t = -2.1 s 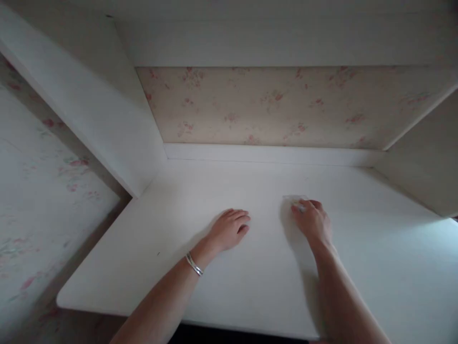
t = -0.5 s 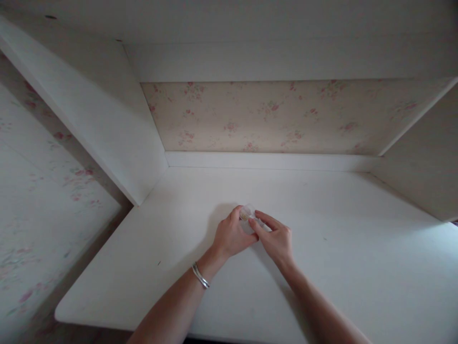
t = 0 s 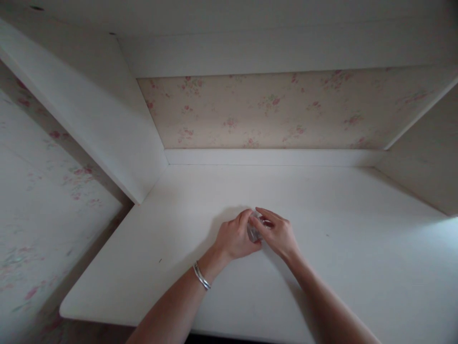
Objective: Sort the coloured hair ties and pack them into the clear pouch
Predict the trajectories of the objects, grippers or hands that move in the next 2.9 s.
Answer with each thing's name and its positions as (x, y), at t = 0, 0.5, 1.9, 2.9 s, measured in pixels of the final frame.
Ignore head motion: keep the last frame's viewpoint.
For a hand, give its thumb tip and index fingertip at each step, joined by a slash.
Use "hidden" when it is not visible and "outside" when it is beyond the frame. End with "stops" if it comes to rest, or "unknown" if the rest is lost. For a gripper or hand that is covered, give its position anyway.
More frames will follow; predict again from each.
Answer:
clear plastic pouch: (254, 226) (245, 217) (238, 208) (255, 222)
bunch of coloured hair ties: (253, 230) (244, 220) (201, 185) (201, 185)
left hand: (257, 242)/(253, 211) (250, 229)/(242, 202) (243, 220)/(231, 195) (265, 244)/(254, 214)
right hand: (254, 220)/(254, 209) (275, 205)/(273, 201) (264, 214)/(263, 203) (252, 222)/(254, 209)

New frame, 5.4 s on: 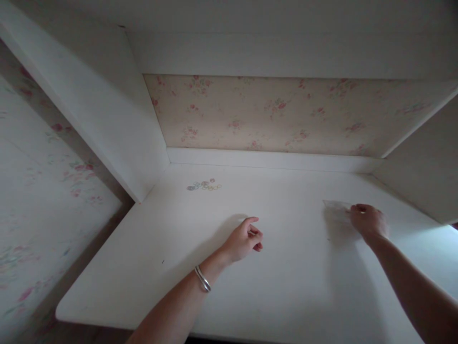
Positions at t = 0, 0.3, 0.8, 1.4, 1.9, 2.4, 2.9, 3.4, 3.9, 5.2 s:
bunch of coloured hair ties: (204, 185) (204, 185) (204, 185) (204, 185) (204, 185) (204, 185) (208, 185) (205, 182) (243, 205) (264, 216)
left hand: (264, 235)/(260, 220) (263, 233)/(262, 224) (253, 230)/(257, 232) (254, 231)/(258, 233) (255, 231)/(258, 233) (255, 232)/(259, 234) (213, 194)/(212, 189) (221, 186)/(212, 178) (253, 208)/(251, 200) (263, 203)/(267, 202)
right hand: (350, 206)/(349, 206) (293, 208)/(289, 208) (249, 223)/(244, 231) (250, 224)/(245, 233) (250, 224)/(245, 234) (250, 225)/(245, 233) (250, 229)/(247, 234) (246, 236)/(243, 241) (246, 239)/(245, 247) (252, 235)/(250, 242)

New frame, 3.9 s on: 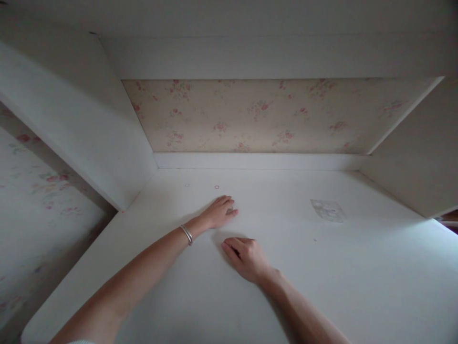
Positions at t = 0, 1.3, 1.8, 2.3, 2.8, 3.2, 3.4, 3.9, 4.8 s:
bunch of coloured hair ties: (230, 209) (249, 220) (241, 218) (240, 223) (243, 218) stops
yellow hair tie: hidden hidden hidden hidden hidden (237, 231) (237, 232) (233, 243) (227, 248)
yellow hair tie: hidden hidden hidden hidden hidden hidden hidden (247, 228) (234, 245)
left hand: (237, 212)/(236, 204) (247, 207)/(252, 205) (223, 220)/(224, 218) (225, 227)/(227, 223) (232, 237)/(237, 236) (233, 239)/(238, 233) (233, 239)/(238, 235) (230, 242)/(232, 245) (218, 234)/(220, 235)
right hand: (226, 246)/(226, 254) (233, 241)/(232, 248) (232, 225)/(233, 212) (246, 215)/(241, 216) (249, 235)/(245, 234) (246, 231)/(242, 228) (252, 225)/(248, 224) (249, 230)/(246, 229) (237, 245)/(234, 248)

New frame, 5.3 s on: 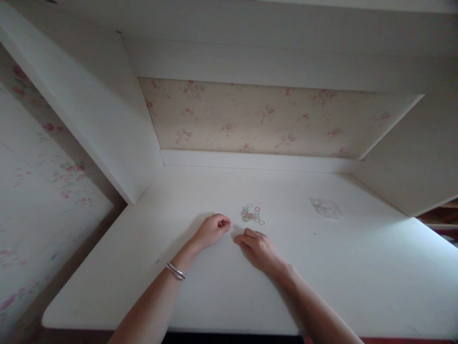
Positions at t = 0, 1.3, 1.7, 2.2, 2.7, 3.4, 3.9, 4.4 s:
yellow hair tie: (262, 223) (258, 225) (243, 234) (236, 238) (236, 239) (237, 238) hidden hidden
left hand: (230, 225)/(232, 225) (232, 229)/(234, 230) (233, 228)/(234, 230) (233, 228)/(234, 230) (233, 228)/(234, 230) (243, 215)/(245, 214) (246, 213)/(247, 215) (243, 209)/(244, 211)
right hand: (241, 241)/(236, 244) (261, 227)/(257, 228) (247, 236)/(244, 239) (240, 240)/(236, 243) (240, 241)/(237, 244) (260, 227)/(254, 229) stops

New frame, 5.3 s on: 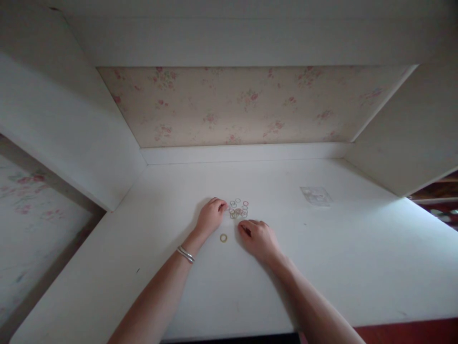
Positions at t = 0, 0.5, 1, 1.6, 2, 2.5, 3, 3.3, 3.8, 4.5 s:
yellow hair tie: (234, 215) (234, 215) (230, 216) (222, 225) (222, 236) (224, 239) (222, 239) hidden hidden hidden
left hand: (226, 205)/(227, 207) (232, 216)/(234, 214) (230, 214)/(231, 215) (221, 225)/(222, 228) (221, 234)/(222, 237) (223, 238)/(224, 240) (215, 231)/(219, 230) (217, 241)/(222, 234) (223, 241)/(226, 236) (225, 242)/(227, 238)
right hand: (243, 227)/(240, 231) (242, 227)/(241, 233) (242, 227)/(239, 230) (244, 223)/(240, 221) (247, 218)/(244, 218) (246, 222)/(242, 222) (258, 218)/(253, 216) (250, 222)/(246, 222) (250, 220)/(248, 222) (255, 219)/(252, 219)

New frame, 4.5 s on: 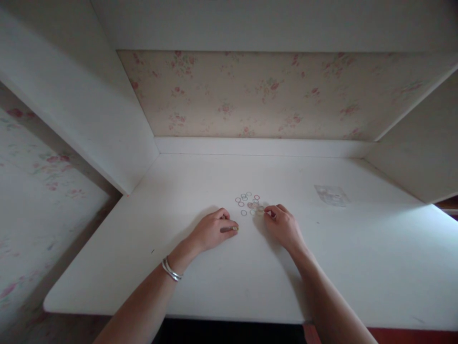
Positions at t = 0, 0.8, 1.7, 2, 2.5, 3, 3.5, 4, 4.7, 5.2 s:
yellow hair tie: (261, 211) (258, 213) (242, 224) (243, 225) (234, 231) (235, 231) hidden hidden hidden hidden
left hand: (237, 232)/(238, 229) (237, 233)/(239, 227) (238, 228)/(241, 227) (238, 228)/(238, 228) (232, 217)/(234, 221) (231, 217)/(233, 221) (230, 236)/(231, 229) (231, 231)/(232, 229) (228, 229)/(231, 228) (228, 223)/(229, 226)
right hand: (267, 213)/(264, 213) (260, 216)/(257, 218) (249, 225)/(244, 229) (250, 224)/(245, 229) (243, 232)/(237, 237) (244, 230)/(240, 232) (242, 235)/(241, 235) (240, 232)/(238, 234) (248, 220)/(244, 216) (249, 222)/(247, 225)

